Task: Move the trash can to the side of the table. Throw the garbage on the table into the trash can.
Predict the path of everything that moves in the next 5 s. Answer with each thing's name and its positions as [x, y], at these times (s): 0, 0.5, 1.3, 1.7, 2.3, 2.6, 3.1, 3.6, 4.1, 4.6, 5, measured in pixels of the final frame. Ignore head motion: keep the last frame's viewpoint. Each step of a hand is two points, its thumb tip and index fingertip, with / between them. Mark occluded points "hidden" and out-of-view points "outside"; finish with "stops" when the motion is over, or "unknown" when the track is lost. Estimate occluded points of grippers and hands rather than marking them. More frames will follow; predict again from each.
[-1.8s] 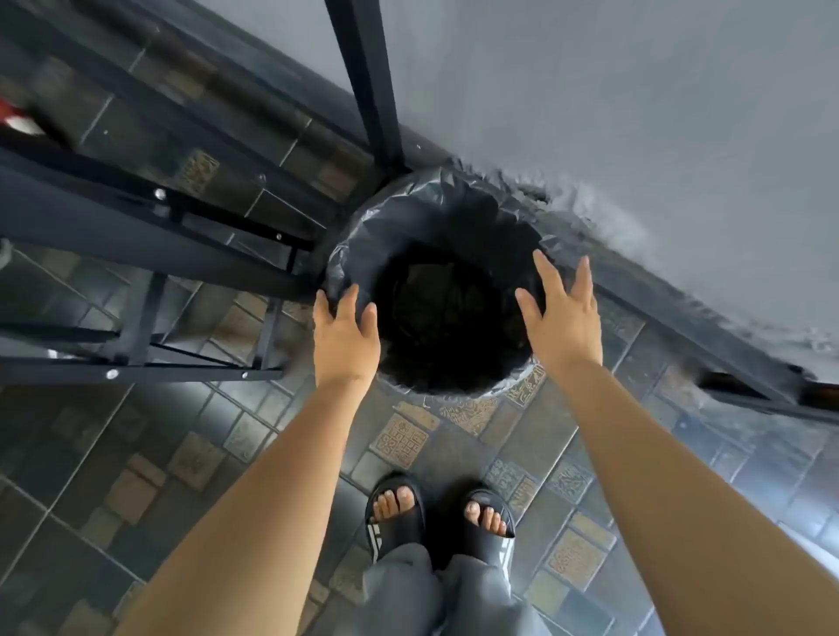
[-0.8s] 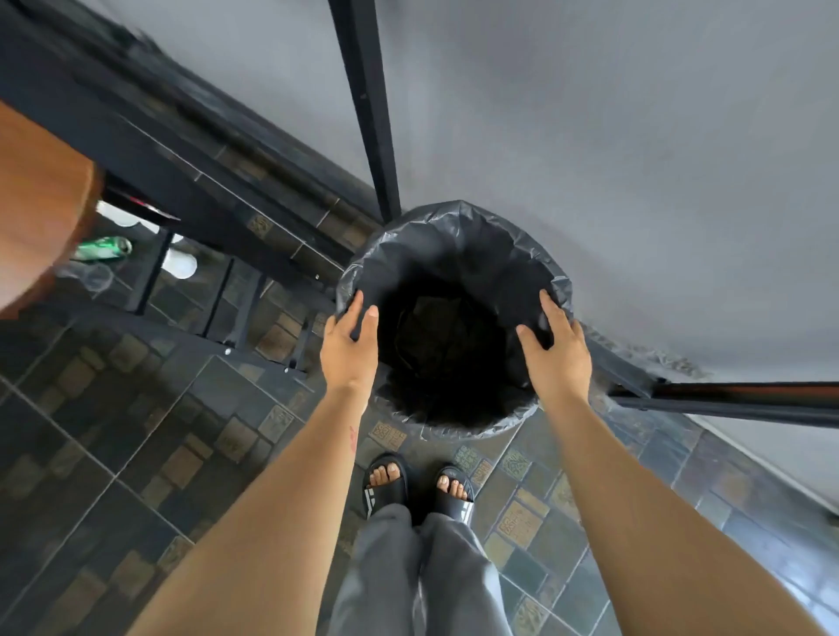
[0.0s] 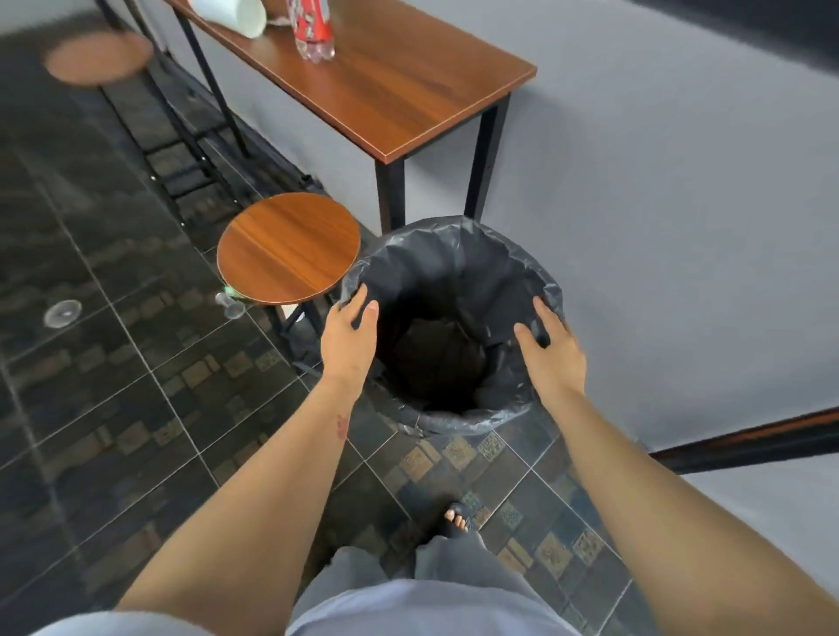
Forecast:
trash can with black liner: [452, 325] [238, 350] [82, 181] [110, 138] [107, 96] [136, 103] [151, 103] [148, 104] [144, 104] [153, 108] [157, 108]
white paper cup: [231, 12] [231, 12] [231, 12] [231, 12] [231, 12] [231, 12] [246, 10] [196, 56] [226, 164] stops
clear bottle with red label: [311, 20] [311, 20] [311, 20] [311, 20] [311, 20] [311, 20] [311, 20] [311, 20] [311, 20] [311, 20] outside
left hand: [370, 299]/[365, 285] [132, 337]/[125, 305] outside [27, 130]/[26, 89] [67, 66]/[80, 41] [85, 68]/[96, 36] [100, 69]/[111, 35] [95, 65]/[109, 36] [91, 64]/[103, 34] [98, 66]/[113, 36] [99, 62]/[115, 35]
right hand: [520, 320]/[538, 293] [315, 318]/[340, 279] [156, 147]/[180, 120] [170, 120]/[200, 98] [154, 79]/[192, 61] [158, 10]/outside [202, 19]/outside [125, 47]/[144, 1] [143, 95]/[170, 55] outside [283, 2]/[323, 3]

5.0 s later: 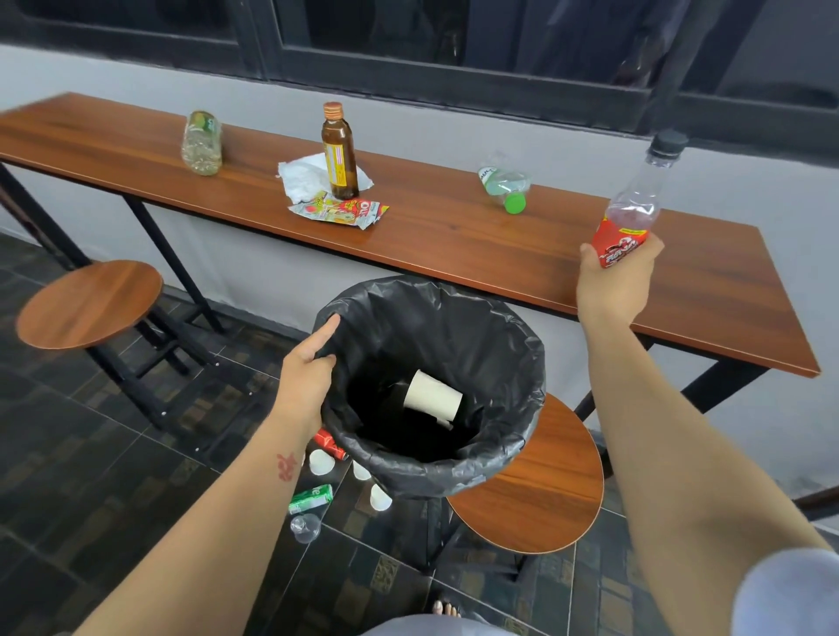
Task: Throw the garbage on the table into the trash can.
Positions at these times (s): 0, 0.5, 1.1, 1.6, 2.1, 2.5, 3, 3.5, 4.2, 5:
trash can with black liner: [429, 384] [431, 384] [430, 388] [430, 387] [431, 380] [432, 380] [426, 381] [421, 385] [378, 378] [246, 342]
clear bottle with red label: [633, 210] [421, 344] [434, 439] [182, 338] stops
crushed bottle with green cap: [505, 185] [505, 185] [505, 185] [505, 185] [505, 185] [505, 184] [464, 223] [461, 375] [434, 392] [434, 392]
left hand: [328, 354]/[340, 316] [334, 355]/[341, 315] [329, 360]/[336, 321] [330, 363]/[344, 322] [328, 357]/[339, 320] [330, 354]/[343, 317] [330, 359]/[343, 321] [332, 353]/[337, 316] [285, 362]/[290, 324] [164, 324]/[176, 283]
right hand: [587, 242]/[638, 236] [430, 387]/[447, 344] [458, 448]/[448, 421] [468, 257]/[491, 213] [495, 219]/[500, 191] [508, 218]/[506, 203] [525, 259]/[522, 245] [477, 364]/[469, 336] [432, 344]/[438, 312] [278, 242]/[309, 212]

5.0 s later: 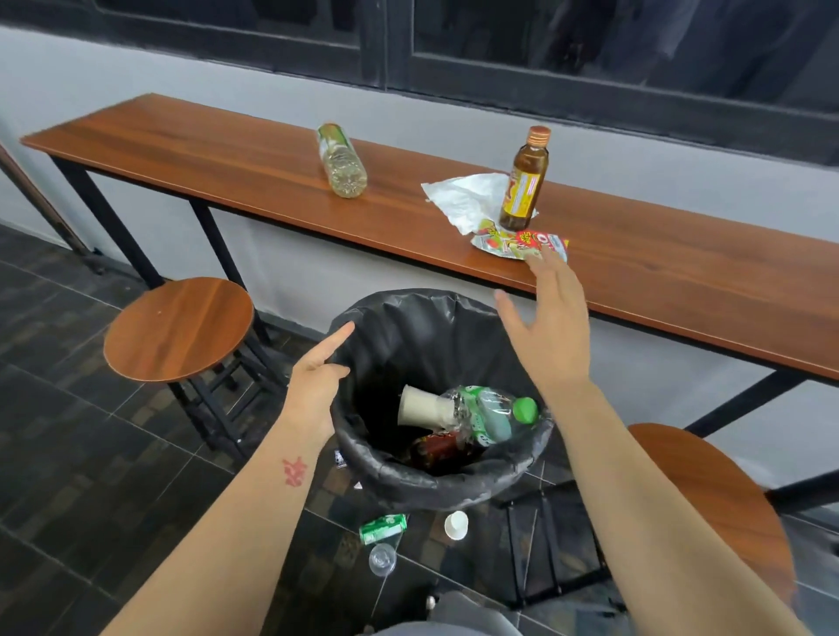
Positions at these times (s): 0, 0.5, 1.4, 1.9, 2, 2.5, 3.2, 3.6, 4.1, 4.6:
trash can with black liner: [439, 397] [457, 375] [454, 368] [444, 385] [444, 385] [435, 384] [434, 366] [421, 368] [413, 374] [393, 369]
brown glass bottle: [526, 180] [526, 175] [536, 161] [404, 402] [409, 421] [401, 394] [401, 394] [401, 394] hidden hidden
white tissue and snack wrapper: [492, 216] [492, 216] [492, 216] [492, 216] [492, 216] [492, 216] [475, 211] [445, 247] [397, 365] [363, 413]
left hand: [346, 376]/[358, 329] [364, 352]/[375, 309] [362, 339]/[374, 299] [350, 347]/[357, 310] [349, 343]/[354, 308] [348, 348]/[356, 312] [345, 334]/[353, 299] [330, 340]/[335, 302] [315, 351]/[314, 310] [299, 349]/[300, 310]
right hand: [502, 290]/[531, 255] [507, 198]/[558, 180] [505, 179]/[537, 151] [419, 418]/[418, 380] [429, 421]/[418, 394] [442, 270]/[463, 231] [473, 223]/[477, 224] [453, 268]/[451, 266] [393, 393]/[381, 377] [368, 334]/[358, 305]

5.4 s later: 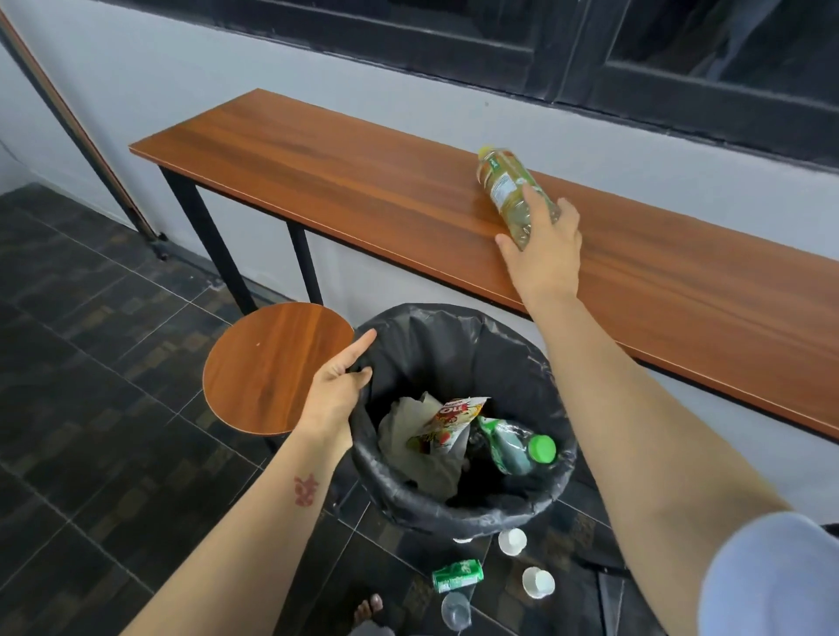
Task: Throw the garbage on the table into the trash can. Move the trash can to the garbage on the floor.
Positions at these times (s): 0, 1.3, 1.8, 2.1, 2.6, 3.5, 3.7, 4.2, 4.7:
trash can with black liner: [463, 418] [488, 453] [482, 457] [475, 458] [459, 467] outside outside outside [323, 613]
clear bottle with yellow-green label: [514, 194] [473, 471] [462, 517] stops
left hand: [369, 369]/[378, 333] [387, 405]/[384, 360] [387, 408]/[381, 365] [380, 407]/[377, 364] [380, 436]/[367, 391] outside/[324, 626] outside outside outside/[265, 635]
right hand: [506, 236]/[531, 189] [489, 480]/[480, 430] [510, 433]/[513, 399] [572, 432]/[577, 406] [553, 436]/[562, 407] [509, 583]/[510, 536] [480, 619]/[481, 571] [424, 609]/[423, 577] [358, 573]/[356, 548]

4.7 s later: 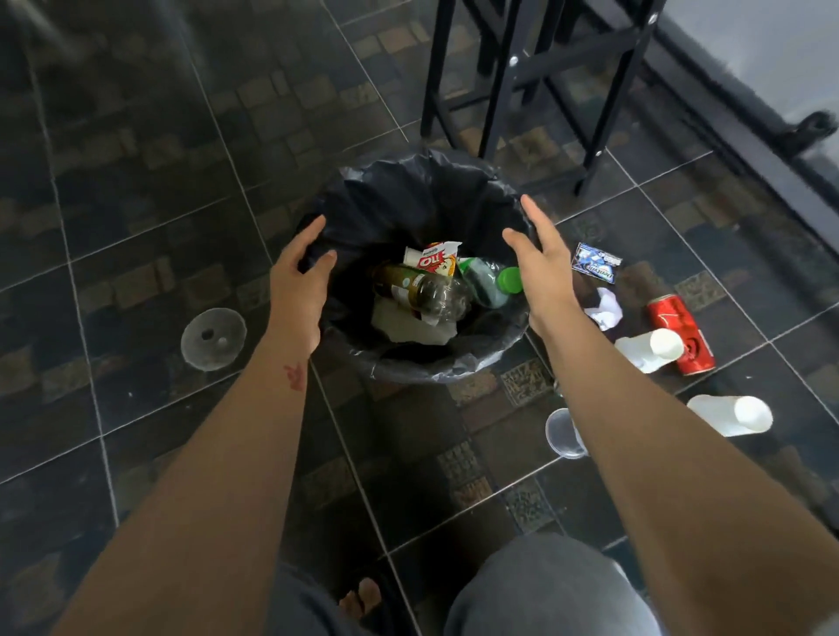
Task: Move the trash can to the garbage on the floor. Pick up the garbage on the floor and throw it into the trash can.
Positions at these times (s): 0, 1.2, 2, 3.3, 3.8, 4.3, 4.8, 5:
trash can with black liner: [417, 265] [386, 248] stops
clear plastic cup: [566, 433] [566, 433] [579, 430] [397, 211] [343, 245] stops
green soda can: [591, 391] [591, 391] [591, 391] [468, 195] [465, 235] stops
left hand: [334, 254]/[326, 219] [452, 293]/[435, 263] [592, 450]/[605, 408] [417, 256]/[408, 219] [463, 267]/[434, 237] [630, 331]/[616, 299] [609, 332]/[625, 301] [596, 327]/[609, 309]
right hand: [505, 235]/[520, 200] [548, 291]/[562, 254] [605, 424]/[621, 379] [482, 244]/[509, 203] [517, 265]/[532, 225] [679, 349]/[706, 316] [639, 346]/[661, 314] [637, 341]/[656, 311]

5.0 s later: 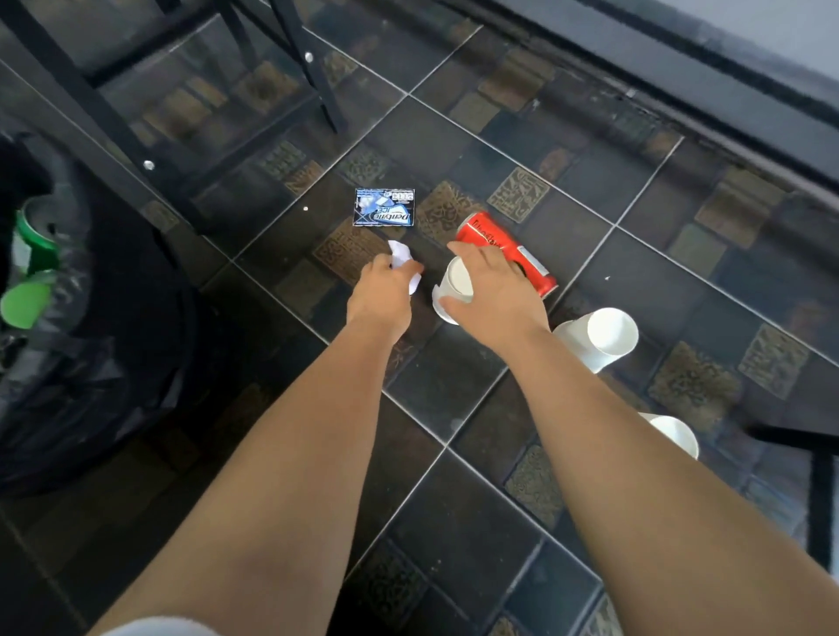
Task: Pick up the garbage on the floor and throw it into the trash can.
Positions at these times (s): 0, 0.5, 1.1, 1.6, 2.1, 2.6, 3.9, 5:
crumpled white paper: [404, 262] [337, 228] outside outside stops
white paper cup: [454, 288] [445, 245] [28, 107] outside stops
red soda can: [507, 253] [507, 253] [507, 253] [507, 253] [507, 253] [507, 253] [471, 205] outside
left hand: [405, 291]/[415, 260] [349, 256]/[354, 228] outside outside [230, 232]/[183, 173] [405, 257]/[389, 209] [347, 256]/[355, 187] outside
right hand: [444, 292]/[455, 240] [431, 244]/[475, 203] outside/[60, 0] outside/[8, 152] [345, 226]/[383, 159] [478, 281]/[498, 221] [466, 246]/[495, 182] outside

